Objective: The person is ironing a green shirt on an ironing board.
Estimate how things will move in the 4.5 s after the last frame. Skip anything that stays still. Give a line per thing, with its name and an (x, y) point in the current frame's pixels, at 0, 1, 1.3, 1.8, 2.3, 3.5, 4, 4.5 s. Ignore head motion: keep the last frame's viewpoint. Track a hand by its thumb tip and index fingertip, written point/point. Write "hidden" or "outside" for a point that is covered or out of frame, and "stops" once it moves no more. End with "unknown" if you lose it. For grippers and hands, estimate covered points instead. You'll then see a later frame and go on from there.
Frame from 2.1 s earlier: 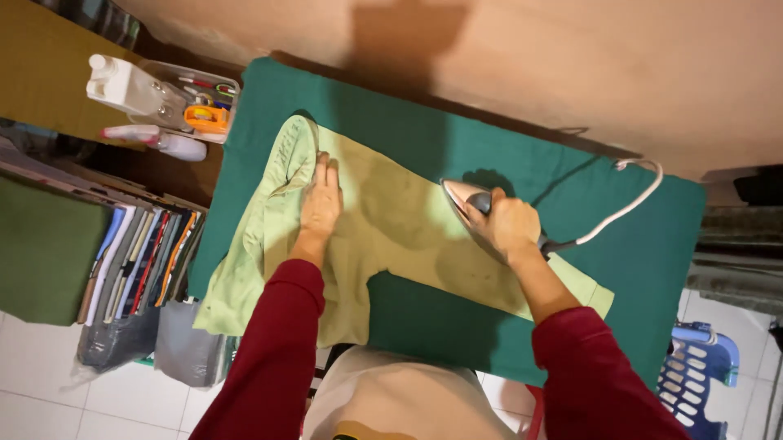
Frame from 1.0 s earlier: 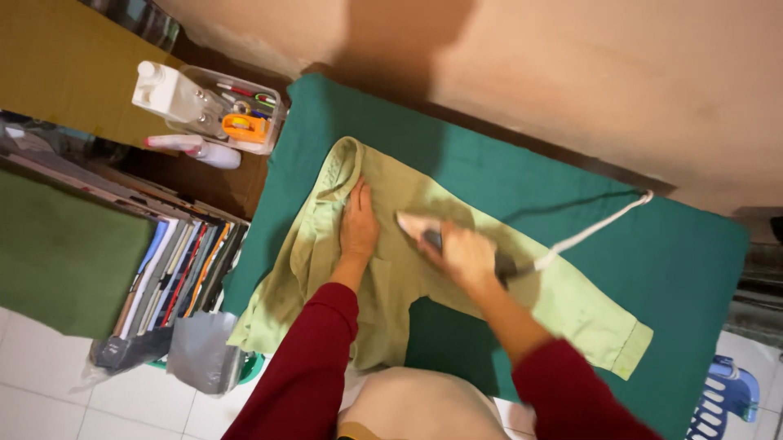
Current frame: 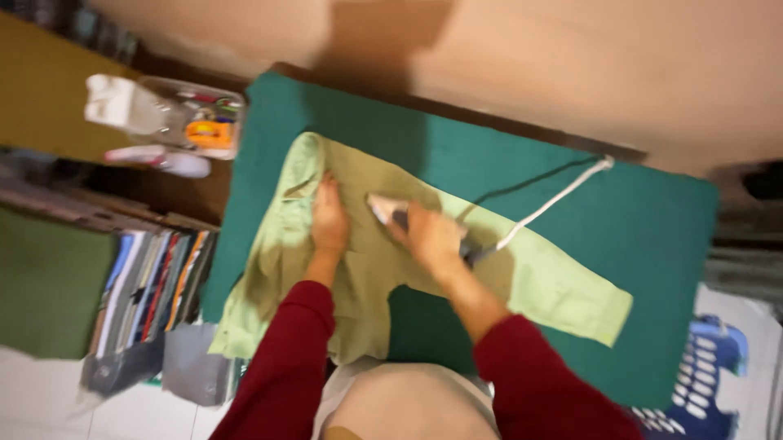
pink and gray clothes iron: (415, 226) (563, 282) (570, 305) (607, 275) (597, 287) (569, 309) (480, 300) (438, 274)
left hand: (335, 203)/(335, 179) (475, 265)/(467, 231) (475, 264)/(469, 231) (476, 267)/(471, 232) (476, 266)/(471, 233) (448, 290)/(430, 263) (390, 287)/(392, 273) (392, 256)/(384, 227)
right hand: (390, 225)/(415, 214) (532, 270)/(562, 266) (538, 298)/(539, 287) (576, 271)/(601, 266) (568, 281)/(590, 276) (532, 315)/(553, 297) (455, 301)/(477, 290) (422, 266)/(442, 266)

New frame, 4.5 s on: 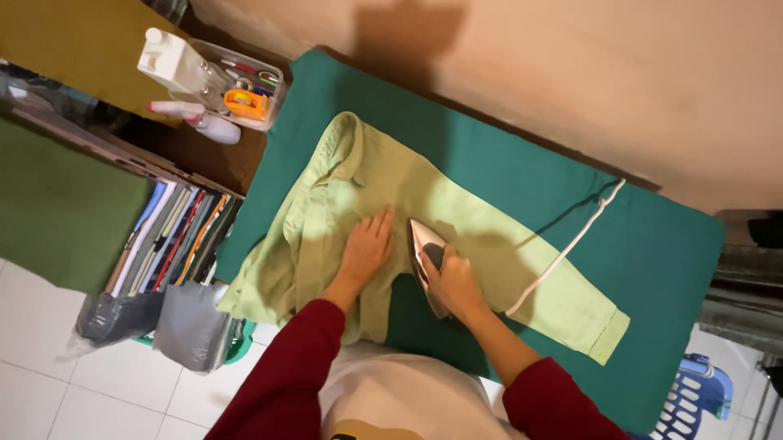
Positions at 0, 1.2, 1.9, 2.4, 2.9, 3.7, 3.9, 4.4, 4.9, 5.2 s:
pink and gray clothes iron: (437, 266) (424, 231) (446, 260) (414, 156) (447, 261) (447, 261) (444, 229) (455, 252) (473, 229) (485, 252)
left hand: (394, 243)/(391, 213) (373, 226)/(370, 207) (369, 224)/(365, 203) (367, 225)/(365, 205) (367, 224)/(364, 205) (369, 225)/(365, 204) (383, 220)/(375, 192) (423, 207)/(420, 175) stops
right hand: (422, 256)/(442, 259) (409, 221)/(434, 221) (422, 254)/(447, 252) (402, 138)/(430, 144) (427, 255)/(453, 258) (436, 252)/(457, 255) (439, 218)/(460, 221) (448, 239)/(468, 244) (470, 211)/(487, 219) (482, 239)/(502, 247)

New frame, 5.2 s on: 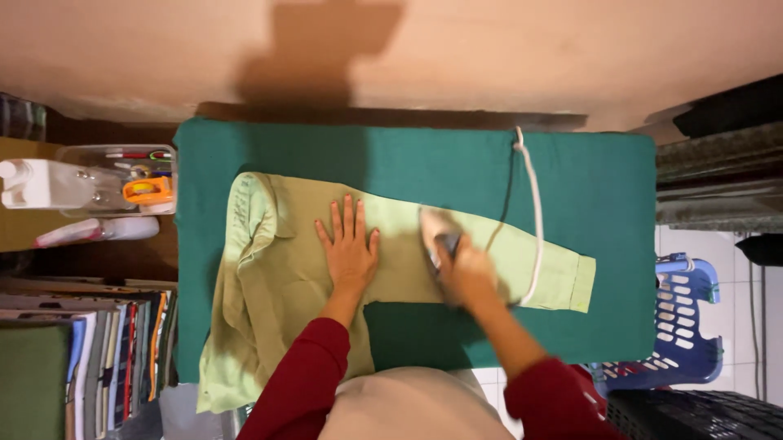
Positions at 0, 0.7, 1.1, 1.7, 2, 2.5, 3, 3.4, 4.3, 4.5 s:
pink and gray clothes iron: (448, 254) (469, 253) (548, 246) (563, 247) (530, 269) (488, 271) (449, 268) (423, 238) (317, 202) (300, 186)
left hand: (377, 230)/(359, 200) (376, 231)/(359, 200) (376, 230)/(359, 199) (377, 230)/(359, 200) (376, 230)/(358, 199) (373, 230)/(355, 199) (370, 229)/(352, 200) (361, 229)/(336, 200) (306, 231)/(288, 207) (303, 235)/(285, 209)
right hand: (439, 244)/(463, 242) (472, 248)/(486, 242) (551, 227)/(576, 234) (572, 220)/(595, 231) (537, 246)/(555, 256) (494, 254)/(512, 262) (447, 252)/(466, 254) (415, 221)/(437, 221) (298, 189)/(319, 173) (281, 175)/(303, 163)

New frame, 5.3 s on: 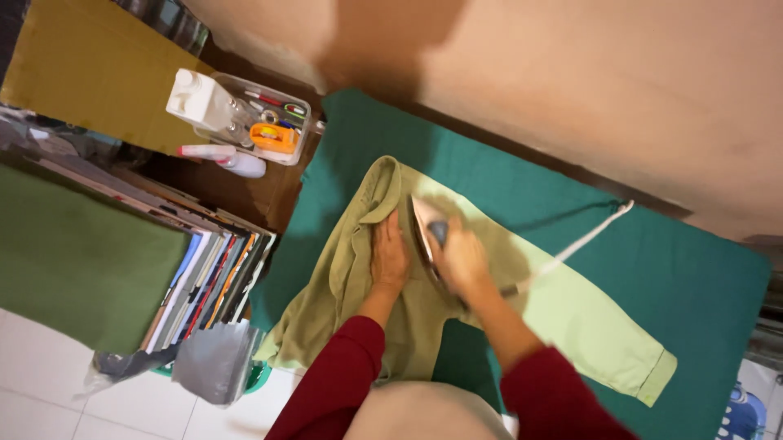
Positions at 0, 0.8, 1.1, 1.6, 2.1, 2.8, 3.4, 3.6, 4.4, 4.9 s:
pink and gray clothes iron: (439, 244) (473, 307) (504, 325) (483, 246) (481, 247) (479, 247) (476, 286) (497, 331) (469, 290) (454, 214)
left hand: (398, 234)/(393, 208) (405, 231)/(396, 211) (408, 232)/(396, 212) (405, 233)/(394, 214) (405, 233)/(393, 214) (404, 233)/(393, 214) (403, 231)/(393, 212) (404, 233)/(394, 212) (394, 252)/(392, 228) (394, 254)/(393, 228)
right hand: (428, 231)/(450, 227) (466, 301)/(485, 294) (493, 319)/(513, 317) (476, 246)/(503, 232) (476, 250)/(505, 234) (475, 256)/(504, 221) (476, 282)/(498, 280) (485, 329)/(505, 320) (452, 289)/(474, 277) (440, 204)/(470, 205)

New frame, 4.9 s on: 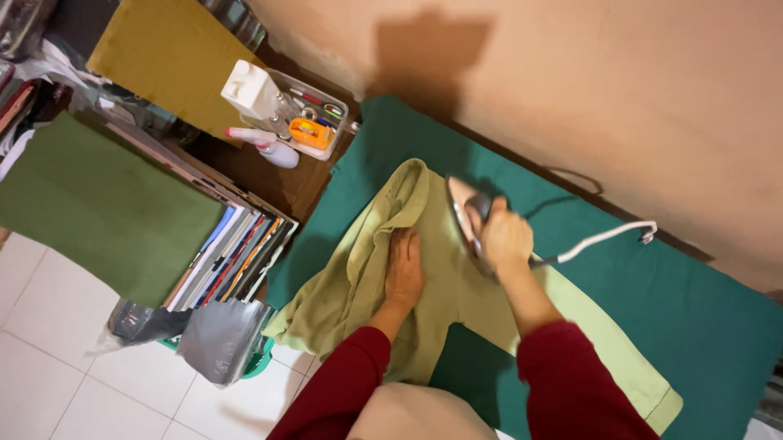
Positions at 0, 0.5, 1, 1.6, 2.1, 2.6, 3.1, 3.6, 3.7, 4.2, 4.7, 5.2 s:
pink and gray clothes iron: (478, 225) (515, 298) (509, 327) (480, 298) (451, 203) (454, 207) (473, 229) (493, 251) (494, 255) (541, 302) (483, 309) (494, 262)
left hand: (413, 257)/(416, 231) (415, 255)/(417, 231) (472, 257)/(475, 226) (440, 228)/(429, 199) (437, 231)/(417, 203) (430, 226)/(413, 200) (428, 225)/(412, 200) (433, 226)/(421, 200) (440, 228)/(432, 200) (460, 277)/(460, 241) (430, 283)/(426, 253) (427, 285)/(424, 260)
right hand: (466, 213)/(495, 218) (510, 291)/(537, 297) (505, 318)/(524, 326) (473, 292)/(493, 298) (442, 190)/(466, 194) (444, 196)/(472, 200) (462, 217)/(488, 222) (486, 237)/(513, 245) (489, 243)/(514, 251) (541, 279)/(561, 295) (476, 301)/(501, 302) (487, 249)/(507, 250)

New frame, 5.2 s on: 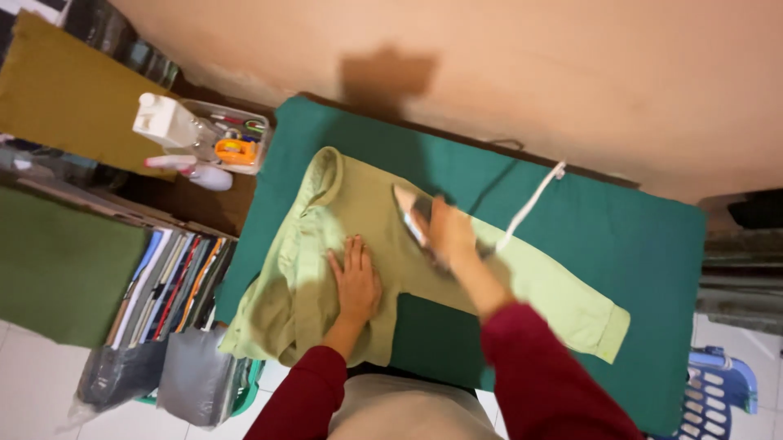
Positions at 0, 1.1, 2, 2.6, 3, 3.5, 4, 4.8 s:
pink and gray clothes iron: (426, 226) (485, 306) (586, 296) (561, 336) (513, 304) (537, 307) (554, 331) (548, 325)
left hand: (374, 266)/(366, 243) (430, 252)/(415, 223) (436, 256)/(418, 226) (432, 288)/(417, 262) (431, 302)/(413, 276) stops
right hand: (414, 214)/(435, 213) (467, 301)/(491, 300) (567, 298)/(583, 286) (540, 343)/(556, 332) (488, 301)/(504, 293) (515, 304)/(534, 294) (527, 332)/(548, 321) (522, 323)/(546, 313)

